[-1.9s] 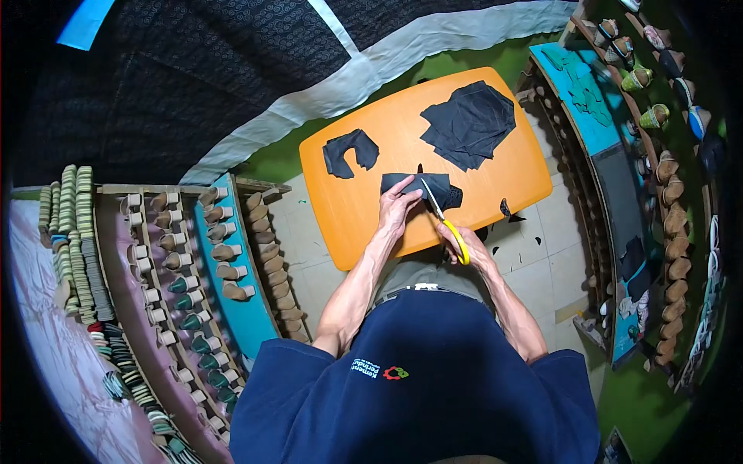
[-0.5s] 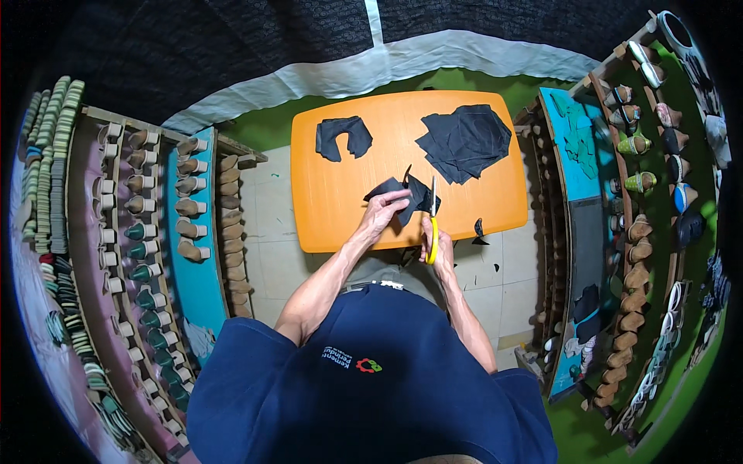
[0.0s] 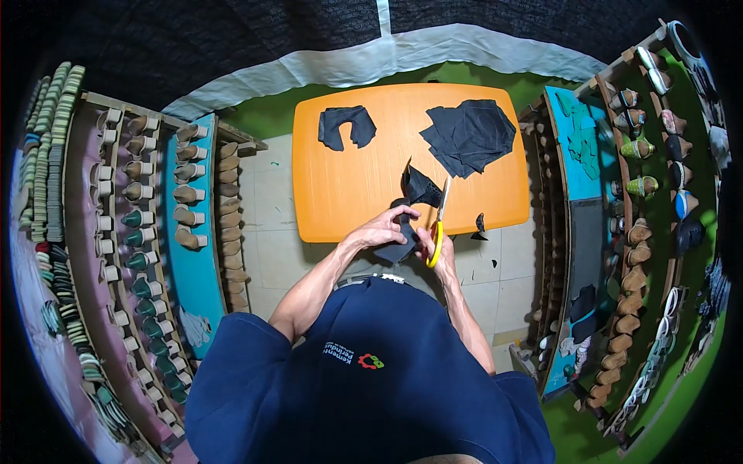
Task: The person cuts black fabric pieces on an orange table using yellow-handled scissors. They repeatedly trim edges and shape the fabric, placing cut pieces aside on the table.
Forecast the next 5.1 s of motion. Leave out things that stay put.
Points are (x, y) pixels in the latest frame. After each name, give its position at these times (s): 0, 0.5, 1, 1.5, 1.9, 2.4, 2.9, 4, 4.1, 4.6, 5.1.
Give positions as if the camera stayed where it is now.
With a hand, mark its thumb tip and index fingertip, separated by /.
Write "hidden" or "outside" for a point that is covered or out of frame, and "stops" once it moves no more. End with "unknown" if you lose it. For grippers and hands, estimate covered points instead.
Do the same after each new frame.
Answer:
yellow-handled scissors: (440, 224) (434, 213) (422, 226) (421, 221) (420, 217) (422, 215) (426, 213) (429, 208) (429, 207) (435, 210) (436, 214)
U-shaped black fabric piece: (398, 234) (398, 209) (392, 163) (400, 163) (399, 161) (404, 166) (404, 169) (406, 175) (408, 175) (418, 184) (420, 193)
left hand: (402, 240)/(419, 216) (405, 205)/(404, 191) (400, 174)/(401, 149) (405, 174)/(406, 147) (404, 172)/(405, 144) (411, 182)/(411, 151) (414, 176)/(413, 149) (417, 183)/(416, 156) (419, 184)/(417, 156) (426, 195)/(425, 165) (429, 206)/(428, 174)
right hand: (423, 226)/(424, 239) (409, 225)/(421, 224) (410, 233)/(414, 244) (408, 232)/(416, 242) (407, 230)/(417, 242) (407, 224)/(417, 237) (413, 223)/(422, 238) (415, 215)/(424, 231) (416, 215)/(424, 229) (420, 214)/(427, 228) (422, 217)/(428, 231)

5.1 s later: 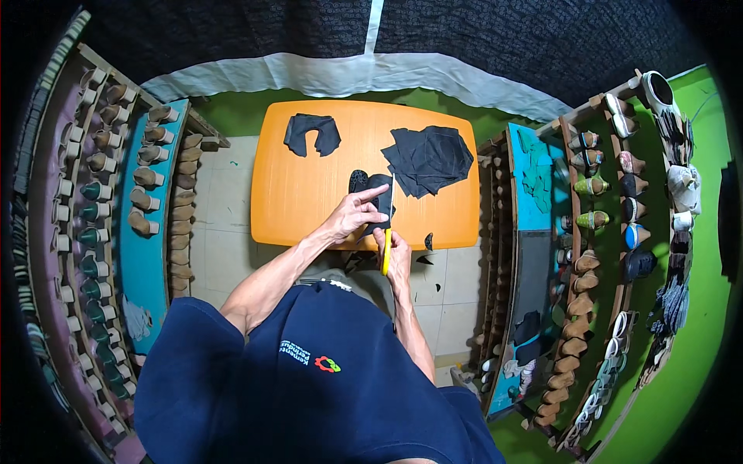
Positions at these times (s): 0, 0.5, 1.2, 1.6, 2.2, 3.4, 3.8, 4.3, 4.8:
yellow-handled scissors: (389, 229) (390, 236) (401, 238) (413, 240) (415, 228) (381, 237) (384, 214) stops
U-shaped black fabric piece: (378, 202) (349, 214) (312, 193) stops
black fabric piece with speckled backing: (362, 186) (362, 186) (362, 186) (418, 220) (411, 235) (408, 151) (398, 151) (395, 145) (383, 134)
left hand: (384, 218)/(386, 189) (350, 223)/(346, 186) (353, 219)/(351, 189) (378, 221)/(376, 224) (365, 201)/(362, 187) (387, 167)/(381, 148) (383, 170)/(376, 152) (383, 169)/(376, 151) (379, 165)/(376, 147)
right hand: (375, 229)/(379, 244) (377, 238)/(382, 258) (386, 249)/(396, 254) (399, 245)/(405, 250) (385, 236)/(394, 234) (370, 243)/(371, 247) (375, 215)/(368, 229) (376, 210)/(370, 227) (378, 214)/(377, 232)

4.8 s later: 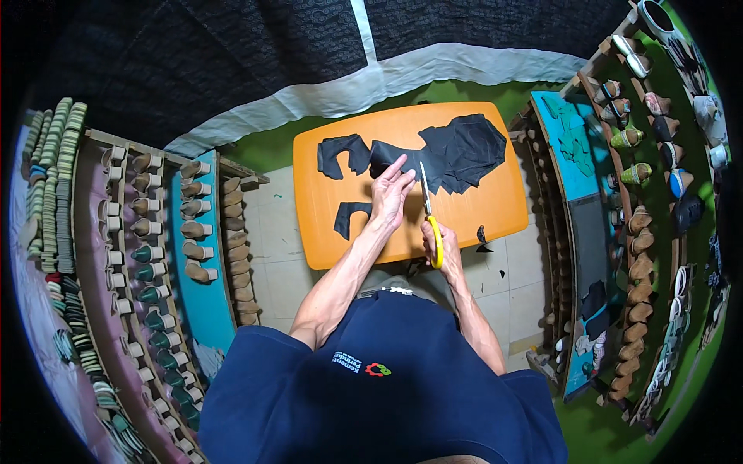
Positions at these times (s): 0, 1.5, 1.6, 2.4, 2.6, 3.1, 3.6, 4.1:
yellow-handled scissors: (430, 216) (435, 214) (436, 214) (470, 207) (458, 205) (436, 232) (430, 239) (429, 238)
black fabric piece with speckled backing: (395, 160) (407, 167) (408, 165) (429, 219) (422, 209) (404, 180) (400, 188) (402, 190)
left hand: (413, 173)/(405, 156) (428, 185)/(421, 165) (429, 185)/(422, 166) (429, 210)/(435, 195) (427, 202)/(430, 186) (415, 188)/(416, 172) (413, 199)/(415, 175) (416, 202)/(418, 176)
right hand: (423, 221)/(426, 239) (428, 216)/(430, 236) (428, 217)/(430, 237) (435, 215)/(452, 213) (435, 215)/(443, 221) (427, 239)/(426, 250) (417, 252)/(428, 259) (417, 252)/(430, 260)

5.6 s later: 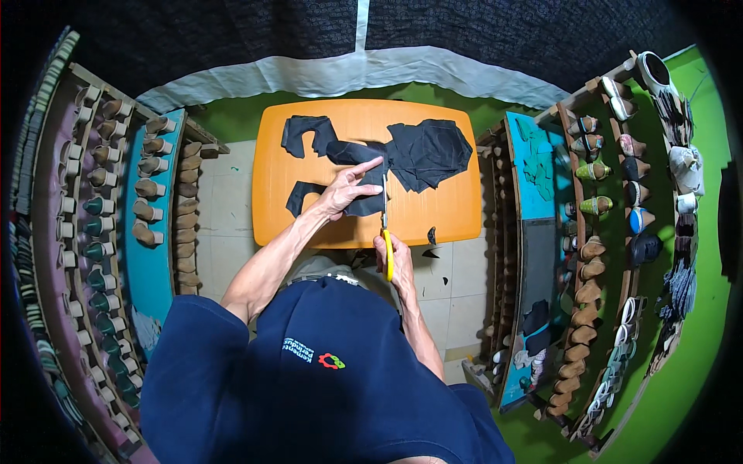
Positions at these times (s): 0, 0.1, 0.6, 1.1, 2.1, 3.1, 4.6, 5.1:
yellow-handled scissors: (385, 229) (386, 228) (386, 227) (387, 222) (388, 227) (385, 236) (395, 228) (430, 220)
black fabric piece with speckled backing: (362, 175) (363, 178) (363, 184) (364, 191) (364, 174) (363, 182) (375, 192) (382, 219)
left hand: (379, 192)/(383, 162) (380, 195)/(384, 163) (380, 197)/(383, 163) (381, 199)/(383, 167) (372, 175)/(375, 161) (376, 195)/(386, 168) (376, 208)/(392, 167) (381, 226)/(393, 202)
right hand: (372, 238)/(376, 248) (372, 237)/(376, 246) (373, 234)/(379, 249) (372, 229)/(381, 246) (375, 235)/(381, 249) (373, 246)/(377, 257) (384, 233)/(383, 246) (397, 217)/(410, 221)

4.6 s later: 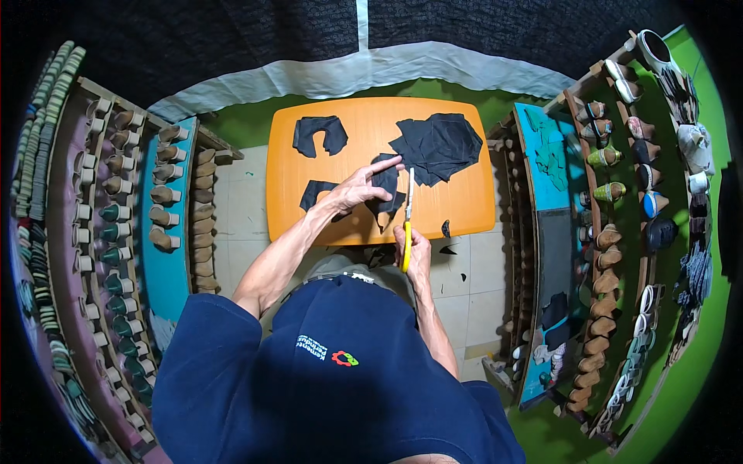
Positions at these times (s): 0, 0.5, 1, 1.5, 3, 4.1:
yellow-handled scissors: (407, 222) (442, 211) (402, 231) (396, 224) (398, 216) (396, 215)
black fabric piece with speckled backing: (385, 186) (394, 213) (382, 185) stops
left hand: (387, 201)/(401, 160) (393, 219)/(404, 195) (381, 182)/(388, 167) (377, 187)/(389, 168) (383, 189)/(387, 171) (376, 188)/(384, 170)
right hand: (396, 227)/(397, 240) (408, 210)/(422, 214) (395, 235)/(388, 245) (387, 229)/(386, 245) (387, 219)/(386, 236) (387, 219)/(389, 237)

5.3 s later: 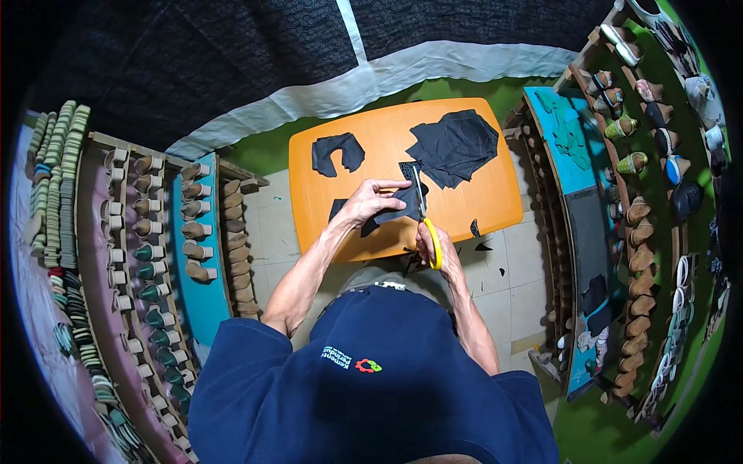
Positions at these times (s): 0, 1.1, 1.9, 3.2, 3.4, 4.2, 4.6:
black fabric piece with speckled backing: (402, 203) (387, 181) (389, 174) (385, 158) stops
left hand: (402, 207)/(410, 186) (374, 185)/(370, 175) (395, 183)/(396, 162) (393, 180)/(393, 151) stops
right hand: (418, 224)/(419, 239) (429, 223)/(434, 243) (413, 234)/(419, 248) (404, 234)/(411, 245) (404, 234)/(409, 245) (401, 234)/(413, 244) (401, 233)/(415, 247)

